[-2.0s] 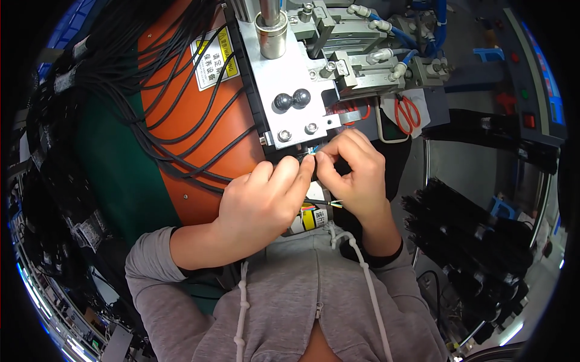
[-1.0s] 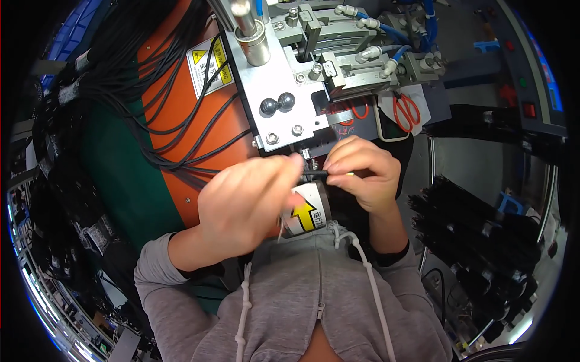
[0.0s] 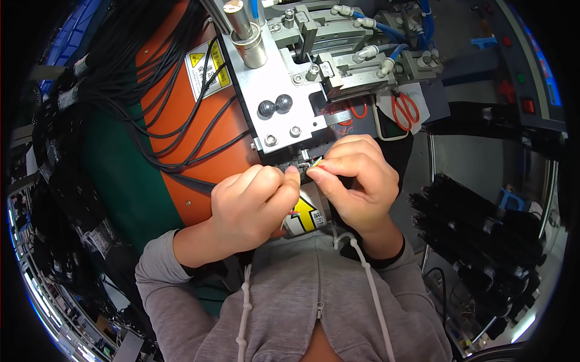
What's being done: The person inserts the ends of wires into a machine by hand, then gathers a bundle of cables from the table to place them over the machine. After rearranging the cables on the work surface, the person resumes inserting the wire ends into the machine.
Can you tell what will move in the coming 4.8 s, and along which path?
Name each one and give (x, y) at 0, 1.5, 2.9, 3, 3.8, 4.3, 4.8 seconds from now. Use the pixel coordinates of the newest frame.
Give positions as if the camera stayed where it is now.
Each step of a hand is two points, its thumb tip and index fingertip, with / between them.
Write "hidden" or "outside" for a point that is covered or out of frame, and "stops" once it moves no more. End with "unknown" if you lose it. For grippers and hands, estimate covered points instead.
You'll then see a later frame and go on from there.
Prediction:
black cable with colored wire ends: (301, 170) (217, 176) hidden hidden hidden hidden hidden
black cable with colored wire ends: hidden (272, 203) (298, 169) (299, 167) (300, 160) (291, 159) (222, 142)
black cable with colored wire ends: hidden hidden (295, 220) (297, 212) (305, 216) (311, 198) (319, 193)
left hand: (289, 189)/(293, 173) (262, 188)/(267, 166) (286, 181)/(292, 169) (282, 180)/(287, 167) (281, 189)/(297, 159) (280, 179)/(289, 163) (294, 191)/(301, 177)
right hand: (310, 172)/(322, 163) (323, 144)/(326, 139) (303, 169)/(319, 163) (311, 163)/(324, 161) (317, 153)/(323, 153) (312, 148)/(319, 152) (312, 199)/(320, 186)

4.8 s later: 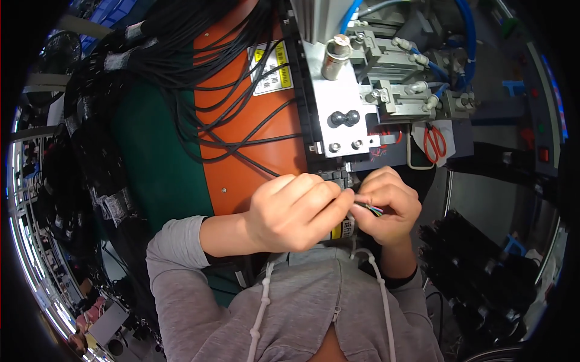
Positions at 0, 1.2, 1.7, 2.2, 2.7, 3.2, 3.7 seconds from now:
black cable with colored wire ends: (355, 203) (339, 171) (336, 168) hidden hidden hidden hidden
left hand: (333, 197)/(344, 186) (322, 193)/(339, 172) (321, 186)/(336, 169) (278, 171)/(290, 159) unknown
right hand: (346, 208)/(356, 197) (355, 166)/(361, 168) (348, 166)/(352, 166) (461, 161)/(460, 162) (542, 180)/(540, 182) unknown

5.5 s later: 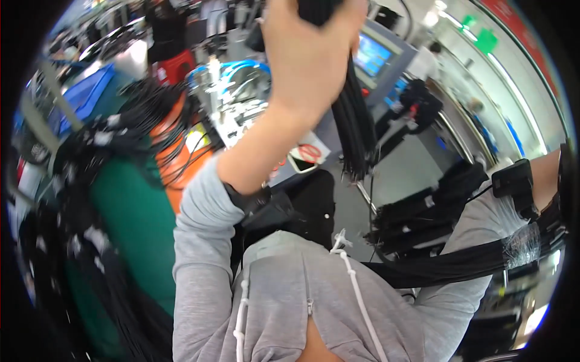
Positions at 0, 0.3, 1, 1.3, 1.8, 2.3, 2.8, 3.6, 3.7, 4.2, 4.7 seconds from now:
large taped bundle of black cables: (349, 100) (88, 143) hidden (27, 188) (41, 110) (90, 134) (108, 135) (102, 149) (105, 146) (100, 145) (123, 133)

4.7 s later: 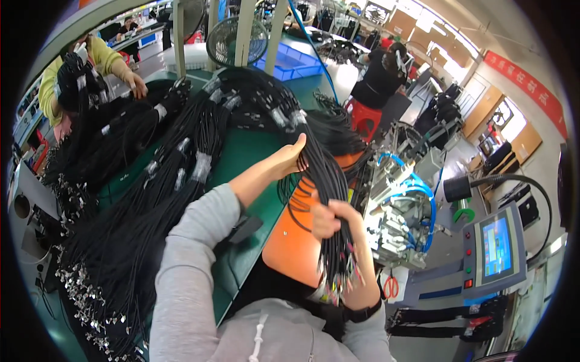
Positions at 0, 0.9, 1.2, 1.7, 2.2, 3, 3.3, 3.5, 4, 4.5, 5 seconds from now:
large taped bundle of black cables: (306, 140) (306, 112) (301, 134) (308, 147) (312, 117) (298, 160) (294, 157) (298, 155) (309, 163) (298, 159) (326, 177)
left hand: (306, 137)/(312, 154) (316, 83)/(305, 84) (271, 123)/(259, 120) (301, 109)/(309, 123) (324, 73)/(318, 77) (295, 184)/(298, 193) (291, 190)/(290, 193) (287, 183)/(284, 188) (299, 206)/(313, 186) (345, 263)/(349, 259) (343, 266)/(355, 256)
right hand: (335, 201)/(319, 197) (291, 225)/(289, 221) (297, 219)/(292, 217) (317, 254)/(304, 233) (296, 246)/(293, 232) (292, 219)/(285, 218) (295, 201)/(291, 202) (304, 208)/(299, 206) (333, 256)/(312, 254) (360, 275)/(358, 272) (356, 272)/(361, 270)

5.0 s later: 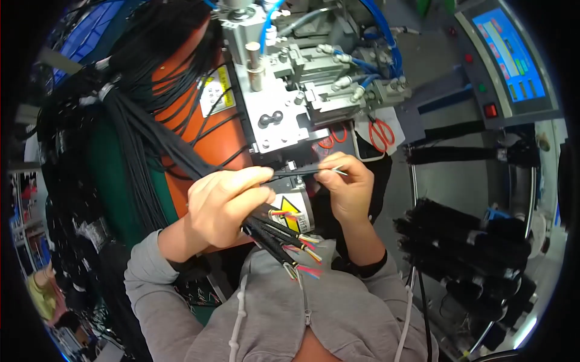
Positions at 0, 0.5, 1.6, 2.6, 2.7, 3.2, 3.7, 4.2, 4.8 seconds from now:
large taped bundle of black cables: (140, 127) (152, 131) (153, 133) (153, 137) (153, 137) (152, 133) (142, 131) (143, 123) (152, 128)
left hand: (283, 202)/(286, 182) (289, 191)/(283, 181) (286, 198)/(284, 185) (279, 191)/(293, 171) (279, 192)/(290, 172) (276, 188)/(287, 170) (265, 188)/(266, 179) (283, 192)/(287, 177) (282, 191)/(278, 186)
right hand: (316, 178)/(321, 170) (301, 180)/(307, 171) (298, 177)/(310, 178) (306, 169)/(307, 167) (307, 170)/(307, 168) (303, 168)/(307, 169) (306, 166)/(308, 163) (292, 193)/(300, 182) (297, 177)/(307, 171)

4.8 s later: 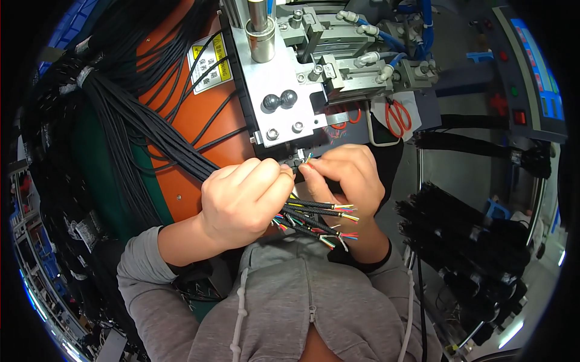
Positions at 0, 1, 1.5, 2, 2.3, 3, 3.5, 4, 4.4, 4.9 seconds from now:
left hand: (285, 183)/(281, 178) (279, 179)/(292, 157) (272, 175)/(280, 163) (287, 187)/(297, 165) (284, 190)/(294, 167) (281, 191)/(291, 170) (278, 185)/(293, 159) (278, 178)/(290, 159) (267, 180)/(272, 168) (293, 186)/(293, 170)
right hand: (303, 167)/(316, 161) (312, 151)/(316, 151) (303, 149)/(310, 143) (315, 186)/(322, 170) (303, 172)/(315, 162) (312, 167)/(324, 165) (311, 153)/(316, 153) (308, 152)/(312, 153) (310, 158)/(316, 148) (302, 177)/(311, 163)

